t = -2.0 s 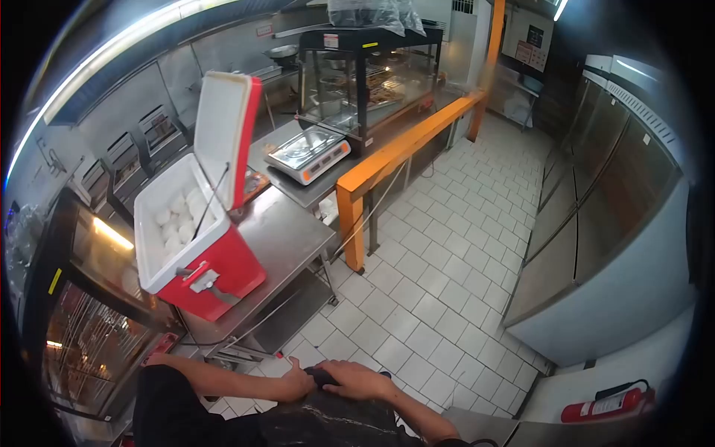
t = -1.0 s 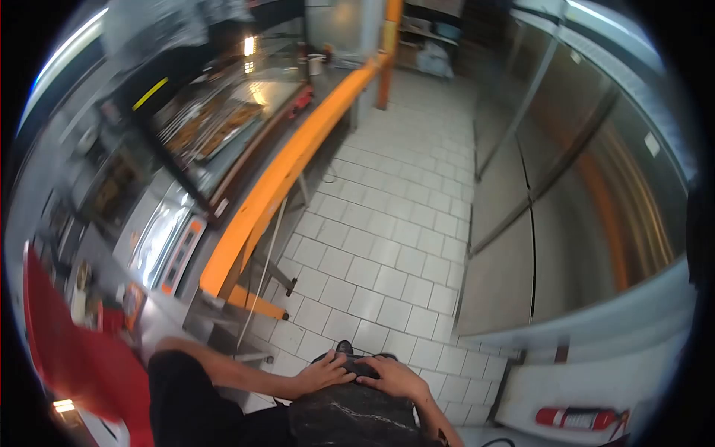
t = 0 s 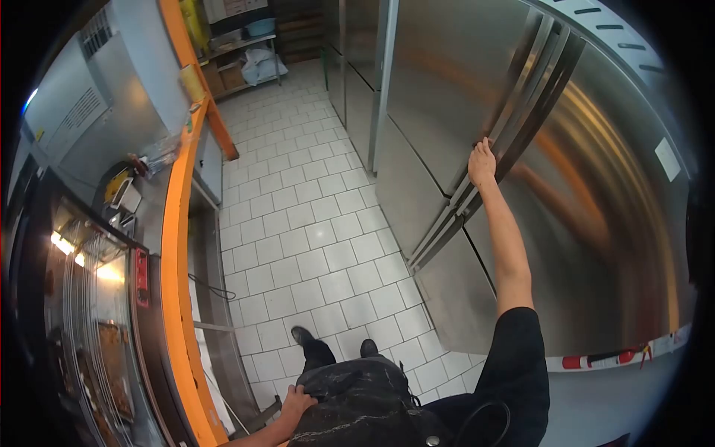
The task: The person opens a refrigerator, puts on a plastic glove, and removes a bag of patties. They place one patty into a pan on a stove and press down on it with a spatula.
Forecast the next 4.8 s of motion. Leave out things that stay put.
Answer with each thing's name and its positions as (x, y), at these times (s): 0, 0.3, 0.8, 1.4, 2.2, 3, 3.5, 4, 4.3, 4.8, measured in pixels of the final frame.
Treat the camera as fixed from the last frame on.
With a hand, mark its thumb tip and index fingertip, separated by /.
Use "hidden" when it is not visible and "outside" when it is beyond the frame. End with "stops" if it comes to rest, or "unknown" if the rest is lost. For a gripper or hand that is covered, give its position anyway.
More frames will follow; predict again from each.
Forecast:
stainless steel refrigerator door: (458, 84) (425, 88) (316, 52) (353, 37) stops
clear plastic glove: hidden hidden hidden hidden hidden (402, 65) (429, 97) (441, 120) (439, 137) (431, 127)
left hand: (307, 401)/(310, 404) (281, 356)/(280, 356) (237, 288)/(251, 282) (283, 171)/(290, 163) (334, 114)/(335, 106) (394, 51)/(397, 53) (422, 88)/(429, 92) (435, 110)/(436, 117) (429, 125)/(430, 130) (423, 130)/(424, 132)
right hand: (472, 160)/(475, 149) (406, 168)/(415, 159) (278, 142)/(274, 120) (290, 117)/(285, 107) (338, 121)/(337, 120) (395, 75)/(395, 76) (439, 97)/(436, 103) (462, 121)/(456, 127) (458, 115)/(466, 116) (420, 117)/(427, 123)

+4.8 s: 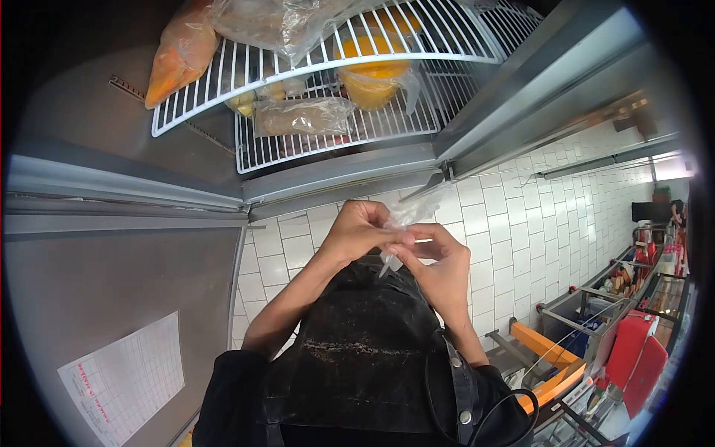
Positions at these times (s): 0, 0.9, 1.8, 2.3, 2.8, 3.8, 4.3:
clear plastic glove: (407, 221) (388, 227) (380, 238) (382, 235) (385, 205) (440, 154) (404, 161)
left hand: (404, 236)/(397, 229) (387, 235)/(380, 212) (391, 248)/(384, 237) (371, 222)/(358, 225) (400, 250)/(385, 245) (441, 218)/(439, 213) (460, 205)/(463, 190)
right hand: (400, 247)/(409, 232) (391, 248)/(400, 237) (385, 259)/(389, 248) (411, 253)/(417, 252) (397, 230)/(390, 192) (427, 189)/(421, 149) (365, 161)/(358, 129)

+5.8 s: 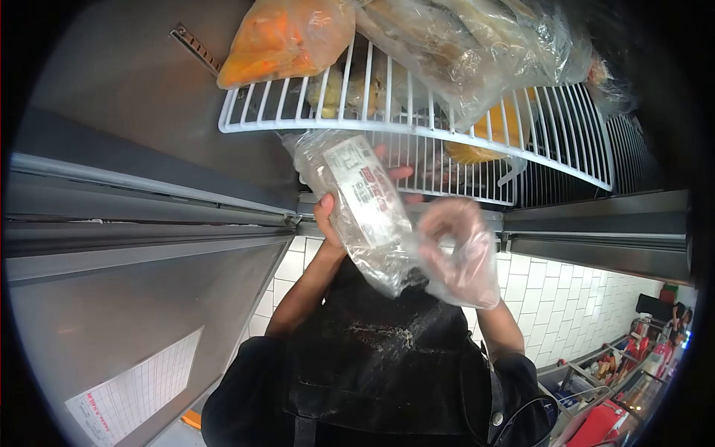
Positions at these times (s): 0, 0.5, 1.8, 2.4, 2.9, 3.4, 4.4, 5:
clear bag of patties: (360, 207) (439, 211) (445, 225) (437, 215) (426, 210) (426, 232) (427, 214) (410, 211)
left hand: (321, 195)/(380, 149) (431, 241)/(430, 174) (420, 205)/(417, 182) (353, 158)/(352, 153) (405, 177)/(414, 165) (414, 199)/(416, 204) (400, 224)/(402, 220) (403, 246)/(406, 232)
right hand: (406, 261)/(423, 215) (441, 242)/(453, 197) (446, 268)/(445, 208) (427, 249)/(448, 203) (425, 243)/(450, 207) (467, 211)/(423, 210) (428, 182)/(417, 178) (410, 179)/(404, 173)

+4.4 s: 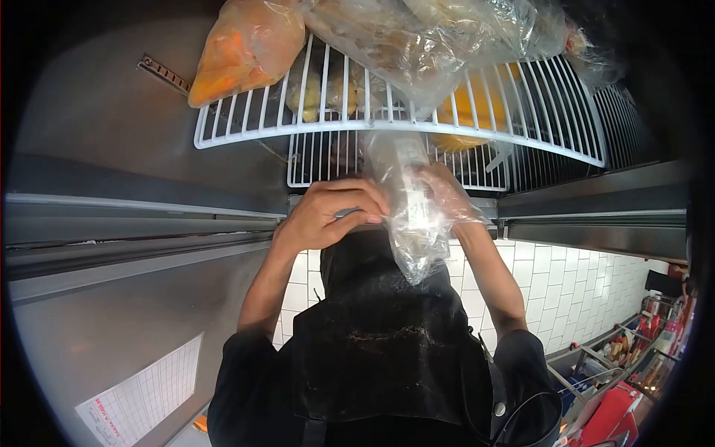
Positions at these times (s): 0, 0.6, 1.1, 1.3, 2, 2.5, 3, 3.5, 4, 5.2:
clear bag of patties: (409, 207) (393, 205) (415, 201) (396, 194) (396, 183) (376, 173) (352, 172) (349, 169) (337, 149) (341, 153)
left hand: (377, 220)/(379, 215) (385, 241)/(387, 227) (347, 219)/(347, 224) (343, 230)/(334, 225) (331, 199)/(316, 180) (375, 177)/(346, 152) (326, 190)/(305, 168) (403, 192)/(367, 162) (366, 141)/(357, 131) (355, 142)/(336, 142)
right hand: (408, 174)/(398, 172) (390, 173)/(385, 167) (436, 155)/(406, 153) (433, 152)/(393, 154) (407, 147)/(413, 150) (412, 156)/(411, 145) (407, 150)/(413, 137) (400, 147)/(398, 130) (381, 131)/(376, 106) (364, 140)/(370, 140)

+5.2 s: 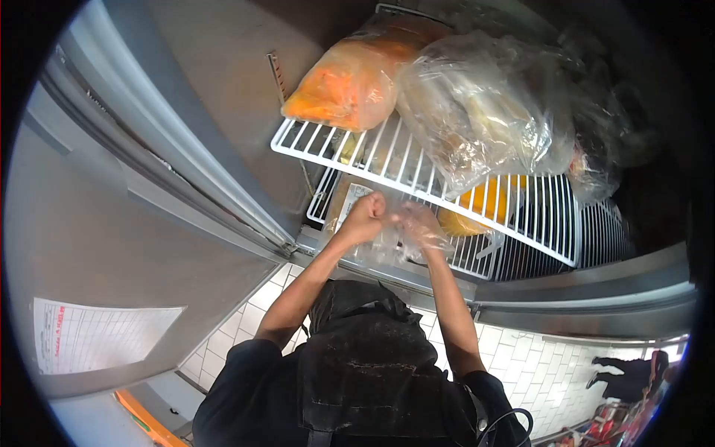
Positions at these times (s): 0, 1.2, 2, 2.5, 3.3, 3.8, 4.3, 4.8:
stainless steel refrigerator door: (117, 285) (117, 285) (117, 285) (117, 285) (117, 285) (117, 285) (90, 278) (237, 398)
clear bag of patties: (374, 223) (377, 225) (386, 226) (402, 228) (386, 228) (386, 228) (386, 228) hidden
round tan patty: hidden hidden hidden (486, 287) (381, 421) (356, 442) (336, 426) (239, 365)
left hand: (392, 219)/(377, 213) (366, 259)/(357, 211) (370, 250)/(383, 208) (365, 255)/(388, 207) unknown
right hand: (398, 218)/(402, 219) (373, 214)/(375, 201) (390, 209)/(394, 194) (488, 294)/(502, 284) unknown

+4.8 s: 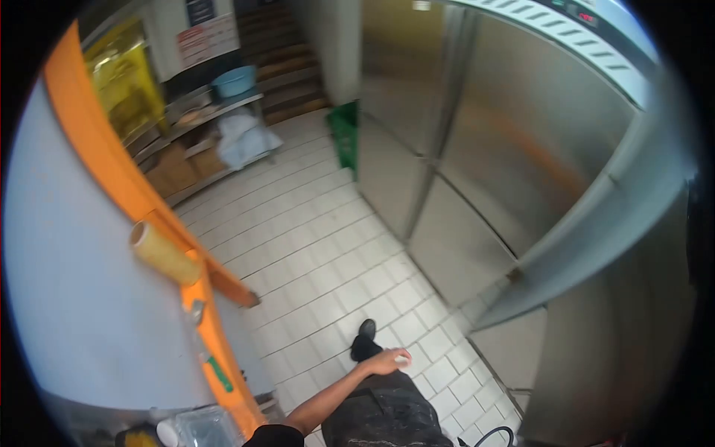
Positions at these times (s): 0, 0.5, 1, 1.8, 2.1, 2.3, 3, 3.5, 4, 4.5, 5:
round tan patty: (437, 368) (389, 279) (277, 144) (219, 157) (160, 149) (134, 156) (85, 204) (60, 251) (37, 288) hidden hidden
left hand: (407, 365)/(408, 358) (304, 304)/(309, 305) (287, 344)/(291, 352) (208, 166)/(209, 166) (161, 155)/(157, 153) (132, 157)/(129, 155) (85, 207)/(83, 208) (61, 250)/(60, 253) (42, 289)/(43, 295) (82, 335)/(85, 336) (76, 340)/(79, 341)
right hand: (432, 431)/(432, 434) (381, 279)/(381, 279) (278, 139)/(280, 135) (222, 154)/(220, 154) (162, 144)/(162, 144) (139, 155)/(136, 155) (87, 203)/(85, 203) (55, 238)/(50, 249) (36, 284)/(36, 286) unknown

